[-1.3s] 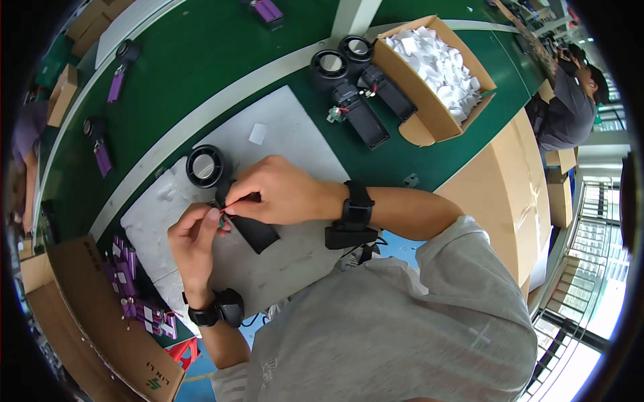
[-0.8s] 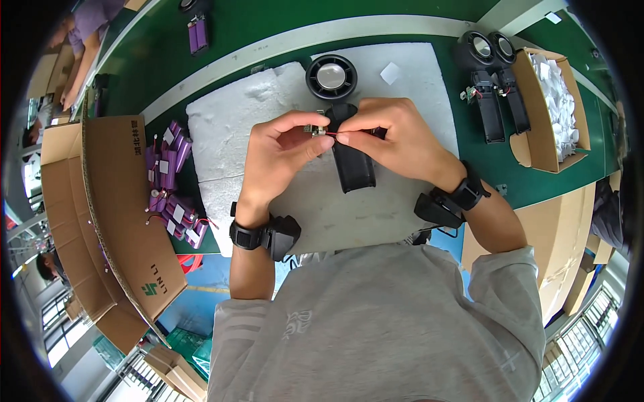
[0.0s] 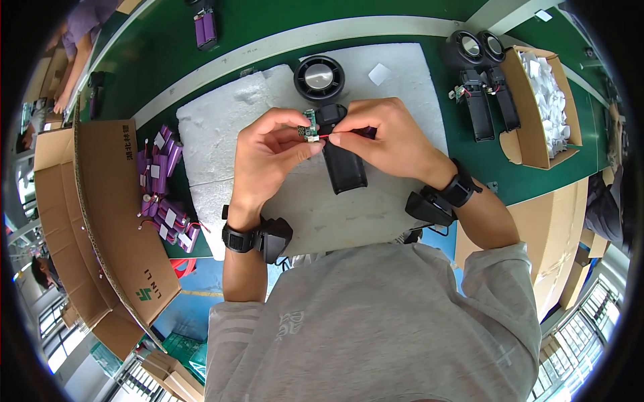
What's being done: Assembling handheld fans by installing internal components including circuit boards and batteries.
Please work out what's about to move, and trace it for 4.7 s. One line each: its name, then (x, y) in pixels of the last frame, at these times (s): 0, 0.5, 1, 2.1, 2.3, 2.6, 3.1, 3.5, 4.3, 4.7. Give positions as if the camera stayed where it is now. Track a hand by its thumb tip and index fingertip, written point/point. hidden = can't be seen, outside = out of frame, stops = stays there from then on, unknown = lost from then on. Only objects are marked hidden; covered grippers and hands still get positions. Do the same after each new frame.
small green circuit board: (311, 127) (306, 133) (313, 124) (334, 125) stops
left hand: (313, 149)/(308, 121) (304, 150)/(306, 121) (304, 142)/(309, 116) (317, 144)/(321, 125) (315, 140)/(320, 122) (318, 142)/(320, 126) (328, 143)/(324, 118) stops
right hand: (336, 142)/(335, 137) (331, 148)/(327, 146) (322, 137)/(328, 117) (331, 137)/(333, 112) (330, 135)/(332, 110) (332, 138)/(332, 114) (339, 129)/(339, 114) (346, 127)/(348, 117) (342, 126)/(341, 115) (342, 126)/(341, 114)

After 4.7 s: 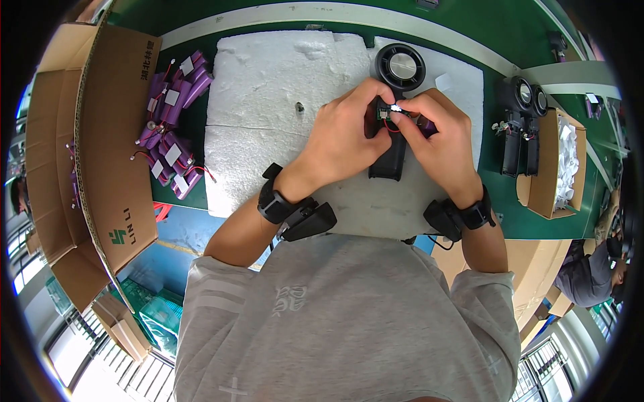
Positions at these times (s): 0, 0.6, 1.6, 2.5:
small green circuit board: (389, 113) (399, 119) (377, 98) (379, 98)
black handheld fan housing: (392, 116) (396, 116) (378, 100) (380, 101)
left hand: (380, 127)/(384, 102) (378, 118)/(398, 109) (366, 111)/(380, 90) (371, 109)/(386, 92)
right hand: (397, 115)/(402, 104) (401, 141)/(404, 116) (427, 129)/(433, 115) (431, 131)/(431, 123)

